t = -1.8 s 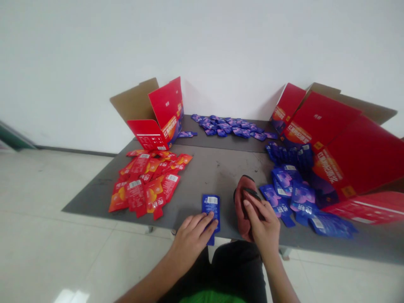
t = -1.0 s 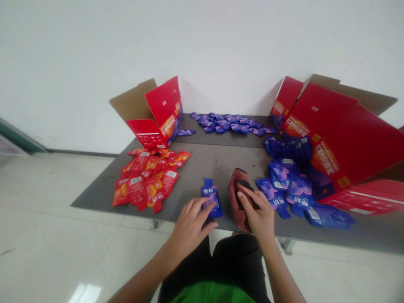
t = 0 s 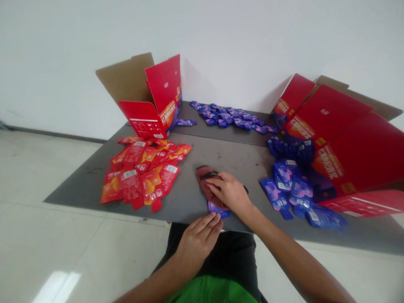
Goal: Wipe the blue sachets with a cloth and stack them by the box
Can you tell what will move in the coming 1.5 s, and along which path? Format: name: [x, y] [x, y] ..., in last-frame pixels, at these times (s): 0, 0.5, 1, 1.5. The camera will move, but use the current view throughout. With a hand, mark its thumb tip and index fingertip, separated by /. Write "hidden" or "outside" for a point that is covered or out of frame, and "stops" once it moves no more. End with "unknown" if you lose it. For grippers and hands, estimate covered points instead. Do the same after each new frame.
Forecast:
right hand: [211, 186]/[207, 182] [213, 182]/[209, 178] stops

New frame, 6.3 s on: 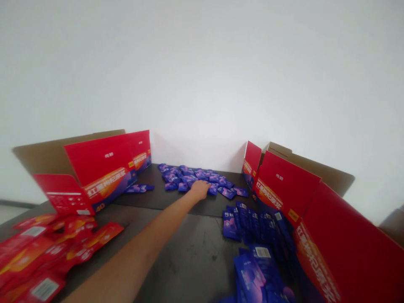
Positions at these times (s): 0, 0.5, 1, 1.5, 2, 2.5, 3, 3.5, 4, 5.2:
reddish-brown cloth with black trim: hidden hidden hidden outside [140, 294] [139, 293] outside outside outside outside
left hand: [211, 193]/[210, 186] [193, 192]/[202, 185] outside unknown

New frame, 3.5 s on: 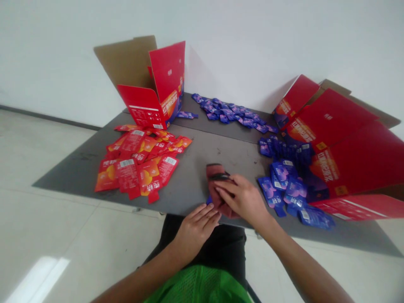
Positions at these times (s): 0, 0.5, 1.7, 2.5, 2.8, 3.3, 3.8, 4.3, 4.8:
reddish-brown cloth with black trim: [218, 187] [212, 196] [224, 177] [229, 168] [260, 193] [259, 217] [259, 217] [220, 195] [214, 194]
blue sachet: [211, 201] [222, 187] [216, 201] [219, 197] [224, 195] [217, 193] [232, 192] [230, 183] [229, 182]
left hand: [216, 224]/[221, 217] [216, 223]/[220, 217] [217, 223]/[221, 217] [218, 225]/[222, 216] [226, 197]/[223, 189] [227, 181]/[225, 174] [228, 208]/[233, 206] [218, 229]/[222, 220] [215, 227]/[223, 218]
right hand: [221, 188]/[215, 181] [217, 192]/[211, 187] [223, 182]/[218, 175] [229, 171]/[225, 165] [262, 195]/[262, 183] [262, 219]/[262, 208] [261, 220]/[260, 209] [224, 200]/[220, 191] [220, 191]/[215, 185]

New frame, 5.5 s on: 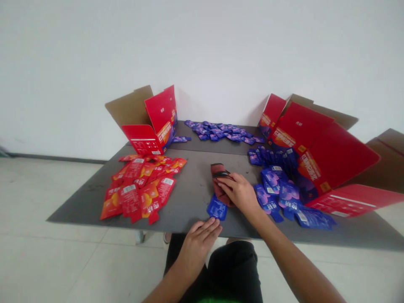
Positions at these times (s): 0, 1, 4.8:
reddish-brown cloth with black trim: [220, 182] [210, 201] hidden
blue sachet: [218, 208] hidden [254, 156]
left hand: [214, 235]/[223, 228] [214, 236]/[223, 229] [244, 141]/[243, 137]
right hand: [219, 188]/[215, 184] [213, 200]/[209, 196] unknown

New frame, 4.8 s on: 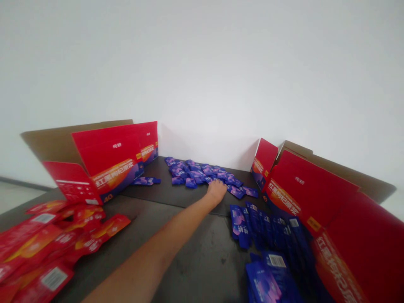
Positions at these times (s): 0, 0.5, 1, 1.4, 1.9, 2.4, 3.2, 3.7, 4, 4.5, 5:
reddish-brown cloth with black trim: hidden hidden hidden outside outside outside outside outside [143, 283] [145, 280] [148, 279]
blue sachet: hidden [207, 226] outside outside outside outside outside outside outside outside outside
left hand: [229, 193]/[228, 186] [193, 237]/[212, 227] outside outside outside outside outside outside outside outside outside

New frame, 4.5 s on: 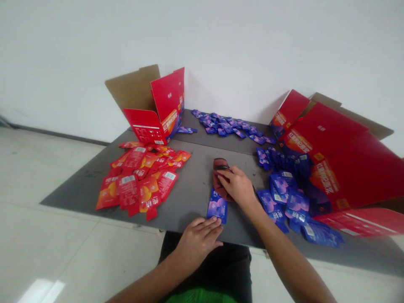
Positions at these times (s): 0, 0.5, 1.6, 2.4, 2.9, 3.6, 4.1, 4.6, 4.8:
reddish-brown cloth with black trim: [221, 176] [221, 176] [228, 176] [253, 230] [253, 226] [216, 186] [208, 197] [234, 190] [244, 213]
blue sachet: [217, 207] [217, 206] [218, 206] [222, 190] [218, 203] [212, 208] [214, 207] [216, 206] [219, 205]
left hand: [224, 240]/[223, 229] [224, 240]/[223, 228] [228, 244]/[225, 228] [233, 186]/[228, 186] [213, 241]/[218, 223] [206, 239]/[218, 231] [207, 237]/[218, 231] [220, 235]/[218, 226] [220, 216]/[214, 198]
right hand: [220, 179]/[217, 175] [220, 179]/[217, 175] [229, 175]/[225, 169] [255, 228]/[252, 216] [255, 220]/[252, 209] [218, 192]/[212, 185] [212, 200]/[207, 194] [238, 194]/[234, 183] [246, 215]/[244, 205]

